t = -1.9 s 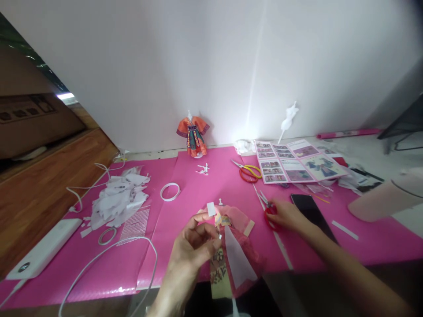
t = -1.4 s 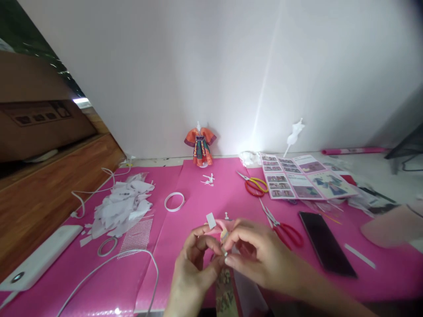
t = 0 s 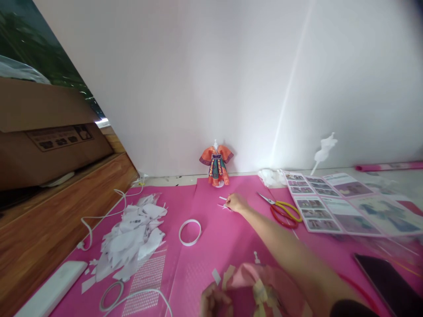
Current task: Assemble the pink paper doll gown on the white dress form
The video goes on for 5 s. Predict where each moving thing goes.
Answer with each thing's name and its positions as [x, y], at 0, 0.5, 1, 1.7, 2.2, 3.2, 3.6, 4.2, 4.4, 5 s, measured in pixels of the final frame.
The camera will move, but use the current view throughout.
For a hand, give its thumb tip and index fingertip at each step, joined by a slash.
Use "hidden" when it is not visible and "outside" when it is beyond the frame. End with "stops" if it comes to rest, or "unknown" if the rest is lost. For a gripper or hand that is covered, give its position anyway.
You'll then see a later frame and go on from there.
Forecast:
pink doll gown on dress form: [266, 294] [266, 294] [266, 294] [266, 294] [266, 294] outside stops
small white adhesive tab: hidden hidden outside outside outside [282, 292] [280, 292] [276, 290] [274, 291] [271, 292]
small white adhesive tab: hidden [215, 275] hidden hidden hidden hidden [257, 291] hidden hidden hidden
right hand: [224, 202]/[226, 202] [224, 199]/[226, 200] outside outside outside [287, 289]/[288, 298] [285, 286]/[287, 298] [281, 284]/[284, 296] [279, 286]/[283, 298] [276, 285]/[279, 297]

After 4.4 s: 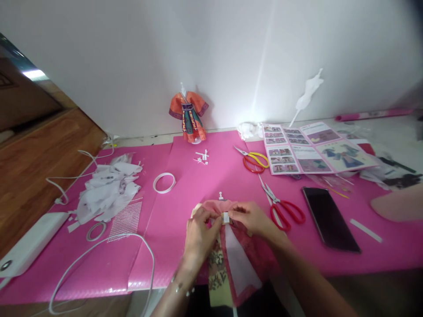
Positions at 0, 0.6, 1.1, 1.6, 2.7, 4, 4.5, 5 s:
right hand: [230, 214]/[232, 221] [228, 213]/[230, 221] [229, 214]/[228, 220] [228, 214]/[227, 219] [228, 214]/[231, 223] [229, 214]/[229, 215] [233, 220]/[224, 218] [226, 210]/[223, 212]

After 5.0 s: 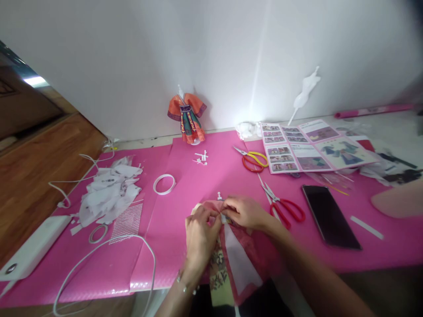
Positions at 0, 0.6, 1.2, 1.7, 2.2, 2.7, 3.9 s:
left hand: [215, 216]/[219, 220] [222, 226]/[226, 222] [222, 230]/[226, 228] [221, 231]/[225, 227] stops
right hand: [226, 210]/[223, 212] [224, 212]/[220, 211] [223, 213]/[222, 211] [234, 224]/[220, 220] [233, 221]/[220, 217] [232, 224]/[218, 218] [231, 224]/[217, 220]

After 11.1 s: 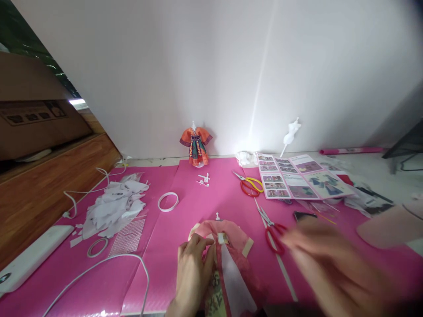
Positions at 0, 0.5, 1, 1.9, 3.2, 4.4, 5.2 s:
left hand: [210, 246]/[215, 246] [211, 237]/[217, 243] [212, 236]/[216, 244] [215, 239]/[218, 246] [213, 243]/[217, 248] [218, 241]/[222, 248] [218, 242]/[222, 247]
right hand: [293, 254]/[288, 246] [231, 245]/[220, 240] [229, 243]/[217, 239] [232, 245]/[220, 242] [225, 229]/[221, 234] [228, 241]/[230, 251] [229, 241]/[230, 251]

